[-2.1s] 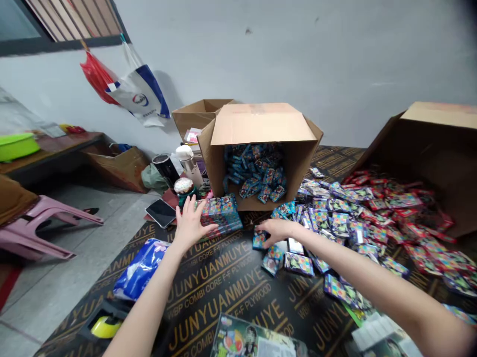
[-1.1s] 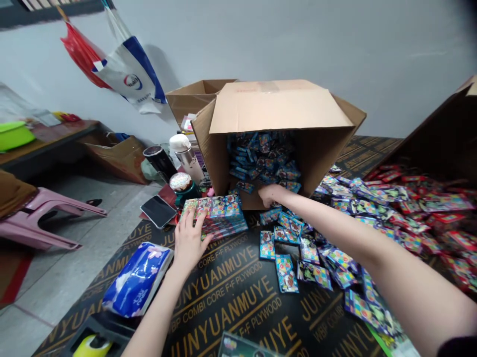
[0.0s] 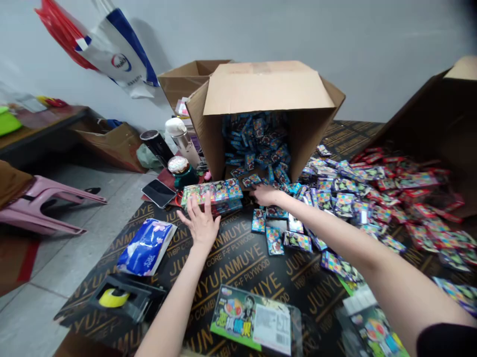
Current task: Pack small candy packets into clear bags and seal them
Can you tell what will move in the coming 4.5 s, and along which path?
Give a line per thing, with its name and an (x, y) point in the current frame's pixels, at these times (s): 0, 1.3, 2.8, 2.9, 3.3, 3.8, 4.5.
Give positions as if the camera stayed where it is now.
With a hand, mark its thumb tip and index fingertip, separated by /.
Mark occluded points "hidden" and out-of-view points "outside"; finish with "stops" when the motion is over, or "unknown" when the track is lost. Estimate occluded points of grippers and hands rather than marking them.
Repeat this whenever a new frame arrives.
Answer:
clear bag with green printed label: (255, 320) (255, 320) outside outside outside (296, 337) outside
blue candy packet: (259, 191) outside (327, 354) (328, 353) outside outside outside
left hand: (221, 216)/(210, 195) outside/(294, 296) outside/(309, 338) outside/(303, 353) outside/(293, 322) outside/(334, 320) outside/(357, 339)
right hand: (257, 200)/(250, 196) outside/(328, 345) unknown

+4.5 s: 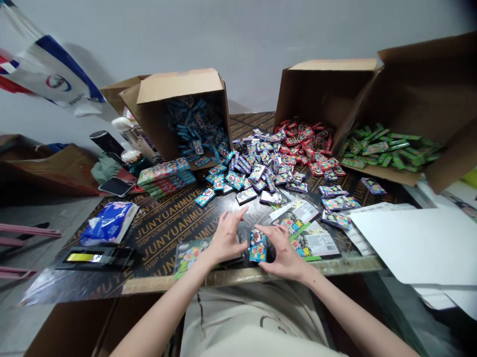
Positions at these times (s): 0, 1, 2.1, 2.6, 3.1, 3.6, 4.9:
clear bag with green printed label: (206, 256) (215, 238) (207, 237) (207, 237) (207, 237) (221, 235) (221, 234)
blue candy packet: (258, 245) (247, 238) hidden hidden hidden hidden hidden
purple candy packet: hidden hidden (239, 222) (247, 249) (251, 228) (249, 235) hidden
left hand: (248, 241)/(248, 210) (226, 254)/(226, 216) (238, 216)/(240, 222) (244, 250)/(247, 237) (240, 232)/(234, 217) (227, 250)/(229, 214) (236, 240)/(235, 217)
right hand: (263, 260)/(254, 229) (252, 251)/(245, 221) (252, 229)/(248, 216) (258, 252)/(246, 219) (252, 241)/(252, 212) (250, 252)/(247, 214) (287, 164)/(296, 158)

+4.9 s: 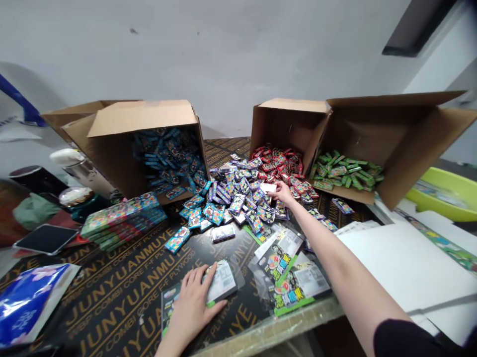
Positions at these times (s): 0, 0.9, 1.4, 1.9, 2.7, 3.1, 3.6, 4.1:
clear bag with green printed label: (201, 294) (184, 315) (207, 294) (206, 286) (204, 290) (211, 279) (214, 286) (195, 308)
red candy packet: (269, 187) (230, 289) (246, 267) hidden hidden hidden hidden hidden
green candy packet: hidden hidden hidden hidden hidden hidden (309, 189) (234, 298)
left hand: (221, 298)/(218, 265) (230, 284)/(235, 264) (215, 313)/(213, 264) (217, 298)/(208, 256) (219, 298)/(215, 264) (218, 296)/(194, 259) (227, 301)/(227, 259) (234, 285)/(235, 296)
right hand: (268, 192)/(275, 185) (240, 321)/(237, 268) (251, 284)/(245, 253) (243, 296)/(244, 254) (315, 225)/(319, 209) unknown

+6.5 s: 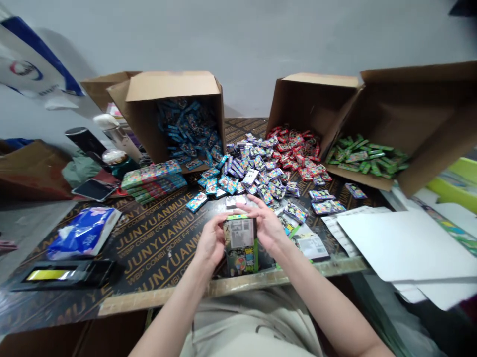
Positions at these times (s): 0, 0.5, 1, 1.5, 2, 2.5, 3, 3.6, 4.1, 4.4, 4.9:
clear bag with green printed label: (241, 244) (246, 245) (251, 243) (251, 245) (250, 245) (247, 244) (246, 243) (244, 242) (243, 244) stops
clear bag with green printed label: (287, 224) (287, 224) (287, 224) (287, 224) (273, 210) (271, 201) (272, 202) (282, 205) (281, 212) stops
left hand: (229, 218)/(232, 216) (240, 220)/(237, 217) (241, 231)/(249, 226) (245, 229)/(253, 226) (244, 228)/(252, 225) (243, 228)/(250, 223) (242, 227)/(249, 223) (241, 224)/(247, 219) (240, 225)/(239, 228) (234, 227)/(236, 228) (235, 224)/(239, 214)
right hand: (250, 215)/(250, 199) (251, 216)/(250, 215) (274, 225)/(267, 212) (297, 233)/(288, 228) (286, 215)/(281, 214) (274, 210)/(272, 207) (273, 220)/(271, 216) (282, 218)/(280, 219) (257, 209)/(259, 211) (238, 218)/(241, 222) (246, 205)/(244, 196)

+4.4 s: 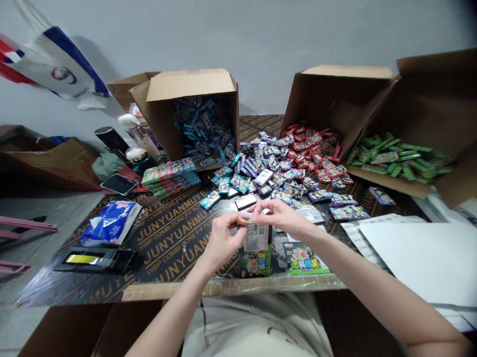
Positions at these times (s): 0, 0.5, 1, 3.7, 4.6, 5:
clear bag with green printed label: (256, 248) (254, 245) (208, 249) hidden (231, 237) (242, 241)
clear bag with green printed label: (295, 214) (295, 214) (295, 214) (295, 214) (286, 213) (295, 201)
left hand: (248, 228)/(250, 229) (248, 225)/(253, 215) (243, 260)/(244, 233) unknown
right hand: (253, 220)/(256, 224) (260, 206)/(258, 197) (313, 237)/(297, 223) (311, 245)/(323, 233) (292, 222)/(291, 197) (285, 212)/(279, 208)

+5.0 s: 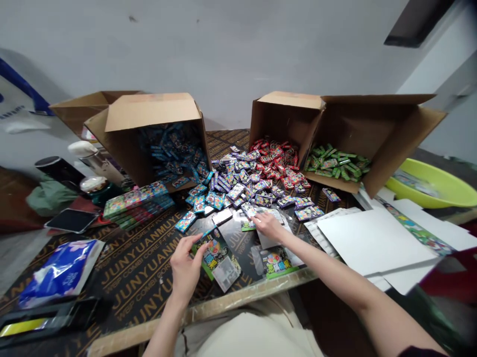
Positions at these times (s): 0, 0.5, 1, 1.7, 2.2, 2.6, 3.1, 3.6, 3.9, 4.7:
clear bag with green printed label: (218, 260) (222, 257) (224, 258) (231, 248) (233, 261) (233, 261) (234, 260) (233, 262) (232, 263) (227, 268)
left hand: (208, 244)/(205, 237) (212, 243)/(210, 236) (215, 241)/(214, 234) (225, 233)/(228, 229) (228, 239)/(232, 237) (230, 240)/(232, 240) (229, 240)/(231, 241) (228, 240)/(230, 240) (227, 240)/(227, 240) (229, 247)/(223, 241)
right hand: (258, 223)/(252, 219) (266, 226)/(263, 225) (261, 229)/(262, 226) (262, 231)/(259, 226) (261, 229)/(257, 227) (259, 229)/(259, 230) (260, 229)/(259, 231) (262, 218)/(263, 222) (242, 218)/(242, 214) (227, 237)/(226, 220)

